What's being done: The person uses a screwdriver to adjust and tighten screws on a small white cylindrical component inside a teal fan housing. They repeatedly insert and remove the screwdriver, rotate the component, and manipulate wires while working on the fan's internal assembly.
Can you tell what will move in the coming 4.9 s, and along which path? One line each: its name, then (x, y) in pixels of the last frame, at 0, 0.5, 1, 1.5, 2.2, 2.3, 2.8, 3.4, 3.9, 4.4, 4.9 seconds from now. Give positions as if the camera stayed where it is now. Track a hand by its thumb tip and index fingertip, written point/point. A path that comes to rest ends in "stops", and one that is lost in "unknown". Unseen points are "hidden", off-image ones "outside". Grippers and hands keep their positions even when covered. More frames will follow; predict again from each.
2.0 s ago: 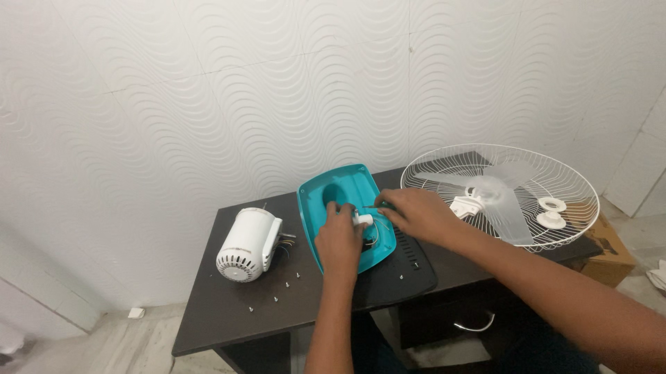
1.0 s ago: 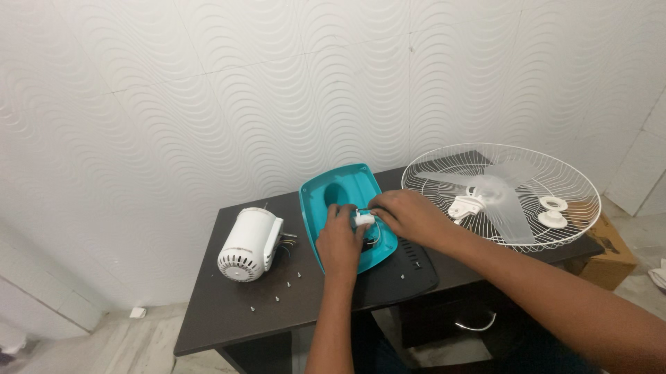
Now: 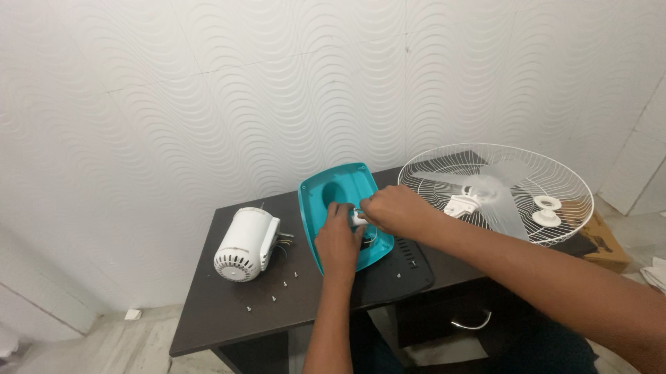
right hand: (361, 219)/(376, 213) (364, 219)/(374, 211) (375, 213)/(376, 209) (371, 214)/(367, 209) (381, 215)/(378, 212) (381, 219)/(381, 215) (376, 217)/(369, 210) (381, 218)/(366, 211) (376, 220)/(368, 213) (360, 214)/(367, 214) (365, 212)/(367, 214)

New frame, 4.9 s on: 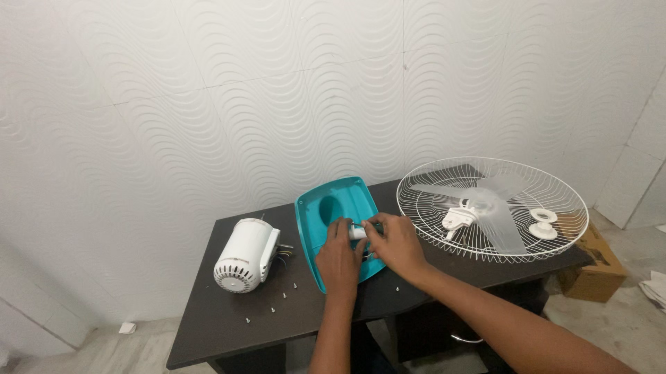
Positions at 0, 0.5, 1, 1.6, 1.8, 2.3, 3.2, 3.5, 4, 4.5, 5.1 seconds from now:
green screwdriver: (375, 225) (424, 243) (423, 237) (426, 259) (426, 259) (426, 259) hidden hidden hidden hidden hidden
left hand: (366, 242)/(346, 224) (332, 239)/(317, 225) (315, 257)/(305, 248) (316, 257)/(320, 256) (317, 256)/(321, 254) (327, 262)/(317, 249) (351, 266)/(320, 249) (353, 266)/(322, 251) (354, 266)/(319, 252) (353, 265)/(322, 248) (354, 263)/(326, 247)
right hand: (363, 224)/(366, 226) (423, 248)/(421, 238) (413, 258)/(414, 249) (360, 270)/(349, 253) (364, 266)/(354, 254) (359, 265)/(352, 253) (370, 265)/(364, 243) (371, 267)/(376, 250) (372, 267)/(377, 255) (374, 263)/(376, 249) (375, 260)/(373, 251)

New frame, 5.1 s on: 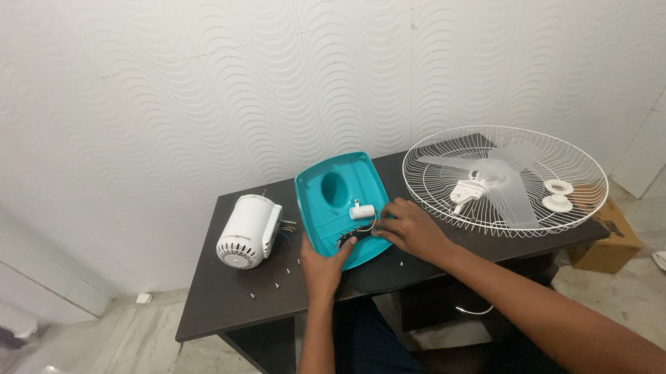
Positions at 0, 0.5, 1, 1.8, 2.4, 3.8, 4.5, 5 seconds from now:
small silver screw: (401, 264) (399, 262) (388, 235) (376, 225) (370, 226) stops
right hand: (377, 236)/(375, 227) (402, 267)/(399, 257) (390, 240)/(389, 234) (380, 228)/(375, 223) (376, 228)/(372, 226) (375, 231)/(372, 224) stops

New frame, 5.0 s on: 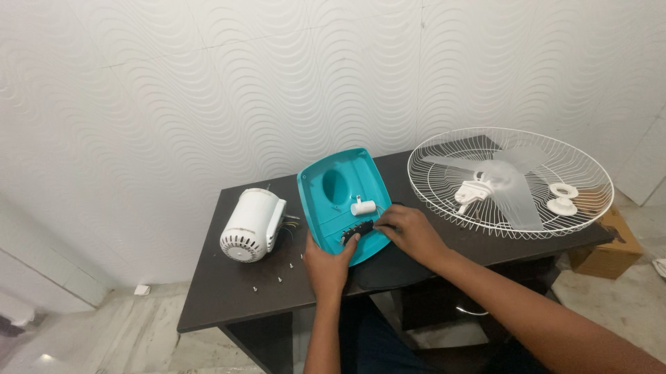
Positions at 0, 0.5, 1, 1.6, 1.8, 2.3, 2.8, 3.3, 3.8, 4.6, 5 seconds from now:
small silver screw: (375, 224) (376, 221) (376, 224) hidden hidden hidden hidden (374, 232) (368, 230) (359, 237) (357, 238)
left hand: (360, 237)/(326, 223) (360, 237)/(328, 224) (360, 237)/(327, 224) (358, 236)/(328, 225) (360, 237)/(328, 224) (361, 237)/(330, 226) (362, 237)/(332, 225) (329, 229)/(334, 223) (354, 238)/(341, 222) (356, 246)/(343, 226) (357, 245)/(345, 231)
right hand: (378, 230)/(376, 224) (380, 228)/(377, 219) (381, 228)/(377, 222) (372, 260)/(366, 249) (373, 260)/(369, 255) (374, 264)/(365, 251) (375, 260)/(374, 255) (377, 237)/(376, 232) (372, 233)/(368, 228) (362, 242)/(358, 234) (361, 242)/(357, 235)

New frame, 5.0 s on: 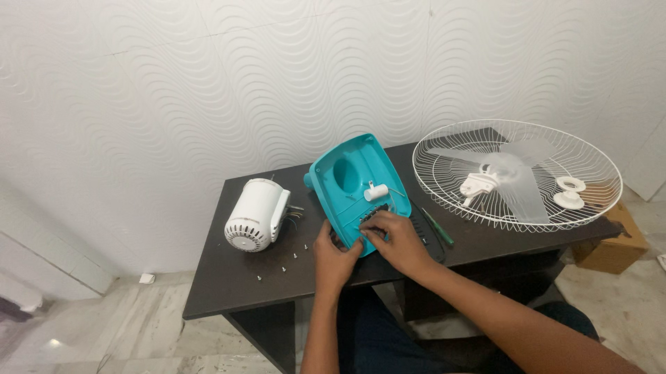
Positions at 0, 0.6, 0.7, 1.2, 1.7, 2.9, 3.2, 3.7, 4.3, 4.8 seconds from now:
green screwdriver: (438, 228) (438, 228) (438, 228) (438, 228) (438, 228) (435, 224) (443, 227) (396, 225) (388, 230) (386, 237)
right hand: (365, 234)/(361, 227) (366, 235)/(364, 226) (366, 235)/(364, 226) (365, 237)/(363, 229) (364, 237)/(364, 232) (435, 233)/(447, 230) (441, 231)/(453, 226) (395, 231)/(387, 221) (387, 238)/(380, 228) (376, 242)/(387, 235)

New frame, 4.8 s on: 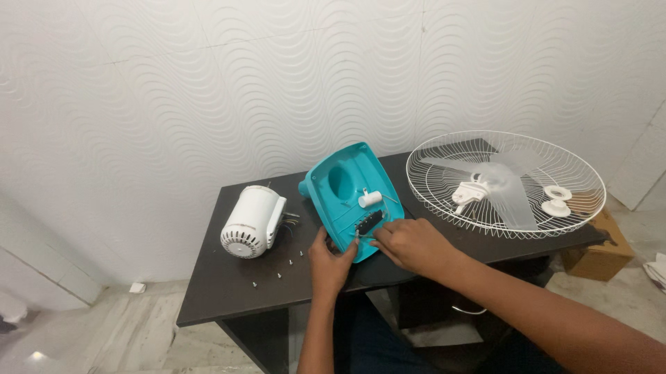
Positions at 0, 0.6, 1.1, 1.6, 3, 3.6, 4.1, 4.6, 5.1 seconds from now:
green screwdriver: (383, 241) (381, 242) (384, 239) (382, 237) (380, 238) (379, 235) (380, 241) (423, 204) (414, 213)
left hand: (357, 239)/(344, 228) (357, 240)/(344, 227) (358, 241)/(343, 228) (357, 241)/(344, 230) (358, 240)/(343, 226) (357, 240)/(342, 227) (357, 242)/(345, 230) (346, 239)/(315, 214) (374, 230)/(377, 222)
right hand: (373, 246)/(383, 239) (371, 245)/(388, 245) (377, 244)/(384, 237) (375, 244)/(382, 237) (369, 242)/(385, 244) (369, 237)/(383, 243) (374, 244)/(383, 246) (413, 206)/(413, 204) (398, 217)/(399, 214)

